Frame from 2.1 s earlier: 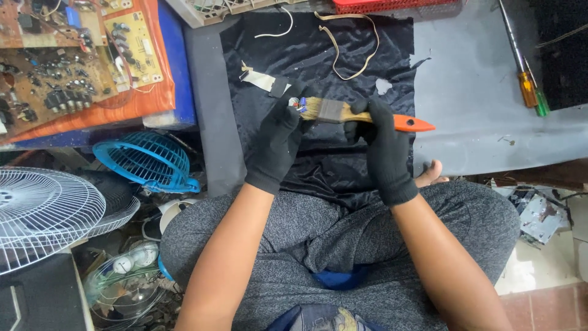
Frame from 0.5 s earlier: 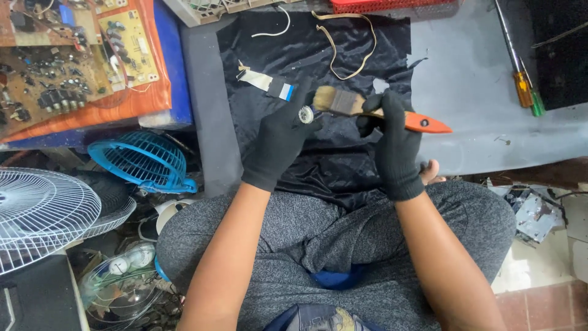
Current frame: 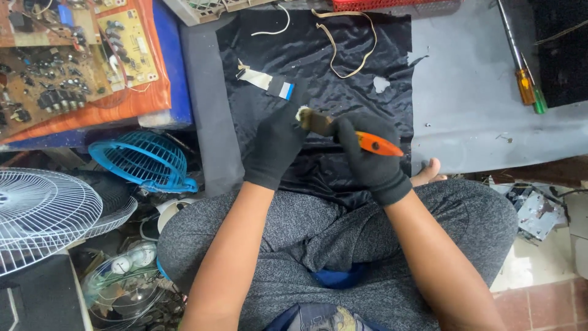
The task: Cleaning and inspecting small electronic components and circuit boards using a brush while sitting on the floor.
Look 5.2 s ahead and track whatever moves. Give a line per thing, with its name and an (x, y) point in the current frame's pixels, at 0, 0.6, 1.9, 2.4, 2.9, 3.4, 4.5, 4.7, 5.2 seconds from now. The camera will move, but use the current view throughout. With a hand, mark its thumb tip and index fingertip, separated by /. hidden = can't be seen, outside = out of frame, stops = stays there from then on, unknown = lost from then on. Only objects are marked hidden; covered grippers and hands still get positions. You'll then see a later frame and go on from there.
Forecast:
paintbrush with orange handle: (347, 132) (340, 111) stops
small round metal component: (302, 114) (294, 106) (319, 112) (355, 90) (408, 28) outside hidden hidden hidden
white ribbon cable with blue tip: (266, 83) (266, 83) (266, 83) (266, 83) (266, 83) (266, 83) (266, 83) (270, 70) (287, 61)
left hand: (317, 116)/(304, 101) (284, 99)/(300, 101) (294, 123)/(294, 101) (314, 126)/(301, 96) (311, 122)/(299, 94) (309, 120)/(293, 90) (302, 120)/(292, 112) (300, 117)/(291, 108) (295, 114)/(281, 88)
right hand: (337, 118)/(333, 127) (332, 131)/(337, 109) (320, 117)/(329, 106) (359, 92)/(355, 88) (413, 25)/(404, 37) outside (290, 78)/(300, 87) (294, 65)/(300, 70) (314, 43)/(316, 50)

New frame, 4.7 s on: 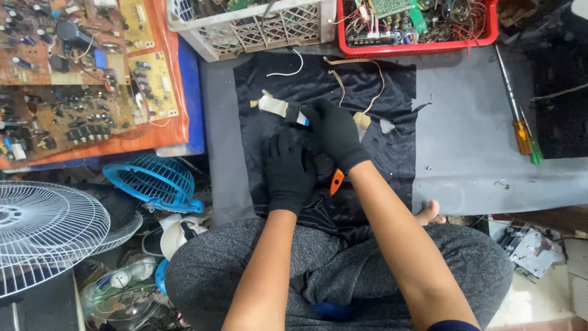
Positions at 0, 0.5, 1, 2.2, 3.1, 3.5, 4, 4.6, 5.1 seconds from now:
white ribbon cable with blue tip: (283, 109) (300, 106) (308, 140) (344, 119) (359, 128) (360, 129) (355, 130) (348, 141) (352, 141)
left hand: (308, 152)/(299, 142) (303, 149)/(292, 126) (304, 156)/(294, 137) (310, 150)/(293, 127) (308, 149)/(296, 127) (310, 148)/(297, 128) (333, 155)/(324, 134) (335, 161)/(331, 153) (321, 161)/(326, 148)
right hand: (306, 107)/(311, 109) (327, 93)/(328, 96) (314, 116)/(312, 118) (352, 113)/(350, 117) (365, 124)/(362, 125) (369, 126)/(360, 129) (362, 131)/(354, 133) (368, 147)/(361, 145) (348, 149)/(354, 142)

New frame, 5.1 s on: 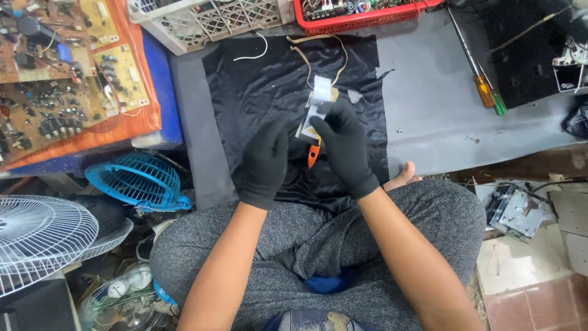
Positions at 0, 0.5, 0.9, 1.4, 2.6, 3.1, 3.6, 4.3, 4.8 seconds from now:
paintbrush with orange handle: (320, 130) (320, 130) (327, 127) (327, 117) (319, 119) (321, 116) (320, 117) (307, 130) (307, 131)
white ribbon cable with blue tip: (315, 109) (263, 125) (270, 127) (269, 122) (276, 122) (268, 119) (276, 122) (268, 115) (237, 107)
left hand: (287, 130)/(290, 117) (256, 114)/(255, 114) (255, 121)/(264, 115) (268, 110)/(254, 113) (279, 122)/(276, 133) (270, 117)/(264, 137) (276, 123)/(279, 123) (269, 124)/(268, 109) (235, 105)/(227, 98)
right hand: (312, 118)/(317, 111) (318, 114)/(328, 108) (317, 124)/(340, 97) (321, 120)/(328, 91) (315, 123)/(320, 98) (318, 121)/(323, 100) (317, 120)/(322, 100) (308, 135)/(307, 115) (307, 134)/(306, 118)

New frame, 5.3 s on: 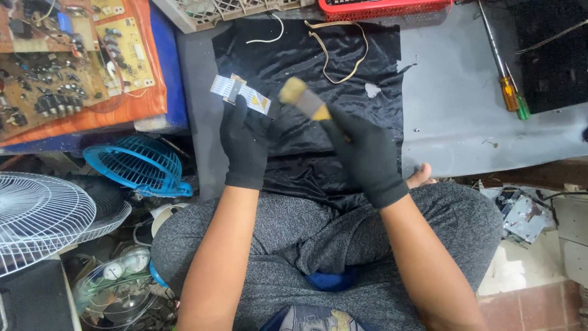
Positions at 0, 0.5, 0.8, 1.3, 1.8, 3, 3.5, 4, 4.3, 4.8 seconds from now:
paintbrush with orange handle: (328, 120) (315, 137) (308, 145) (327, 121) (324, 120) (335, 109) (338, 118) (349, 106) (324, 127) (331, 107)
white ribbon cable with blue tip: (243, 95) (244, 102) (247, 101) (287, 98) (296, 112) (316, 110) (326, 118) (299, 99) (298, 98) (300, 108)
left hand: (240, 96)/(237, 92) (233, 97)/(237, 92) (236, 100)/(243, 96) (279, 92)/(269, 82) (291, 114)/(287, 101) (289, 105)/(312, 87) (308, 120)/(309, 107) (296, 106)/(292, 102) (296, 111)/(295, 112) (294, 110)/(289, 104)
right hand: (325, 126)/(328, 108) (314, 140)/(311, 125) (309, 149)/(305, 134) (310, 132)/(328, 116) (319, 127)/(326, 107) (323, 119)/(331, 110) (340, 123)/(338, 127) (343, 112)/(337, 106) (323, 135)/(329, 114) (335, 130)/(325, 95)

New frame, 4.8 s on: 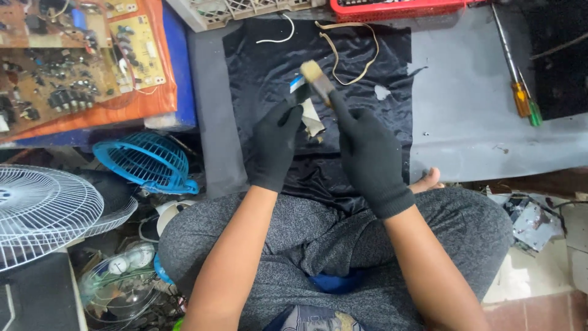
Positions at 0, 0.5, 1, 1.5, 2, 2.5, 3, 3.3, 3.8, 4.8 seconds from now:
paintbrush with orange handle: (338, 107) (335, 130) (336, 109) (349, 100) (346, 102) (310, 130) (323, 125) (321, 128) (324, 126) (352, 103)
white ribbon cable with blue tip: (307, 108) (287, 100) (299, 98) (301, 111) (295, 115) (271, 105) (280, 100) (273, 99) (276, 98) (272, 105)
left hand: (301, 110)/(295, 104) (280, 102)/(274, 100) (295, 106)/(285, 102) (314, 112)/(295, 102) (303, 116)/(293, 118) (277, 99)/(276, 108) (279, 111)/(272, 96) (274, 111)/(262, 95) (271, 108)/(275, 102) (282, 101)/(276, 105)
right hand: (342, 130)/(332, 95) (344, 147)/(329, 116) (310, 129)/(340, 94) (328, 117)/(347, 103) (335, 108)/(334, 128) (314, 140)/(310, 116) (322, 132)/(320, 111) (322, 137)/(320, 118) (323, 135)/(322, 117) (350, 114)/(358, 88)

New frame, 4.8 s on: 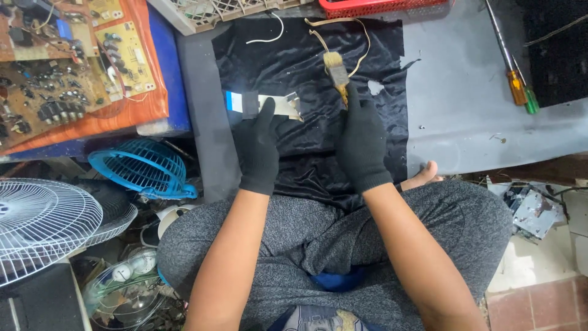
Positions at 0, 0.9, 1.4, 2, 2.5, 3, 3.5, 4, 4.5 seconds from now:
white ribbon cable with blue tip: (264, 104) (311, 124) (320, 127) (320, 106) (322, 107) (332, 106) (349, 98) outside outside
left hand: (274, 100)/(268, 104) (304, 119)/(302, 87) (300, 131)/(306, 96) (301, 117)/(296, 110) (322, 128)/(318, 106) (295, 126)/(296, 86) (311, 130)/(300, 104) (307, 124)/(300, 102) (305, 125)/(299, 102)
right hand: (344, 111)/(350, 84) (323, 117)/(326, 141) (324, 120)/(332, 134) (345, 103)/(343, 118) (319, 119)/(330, 90) (331, 107)/(342, 89) (358, 82)/(366, 74) (406, 5)/outside outside

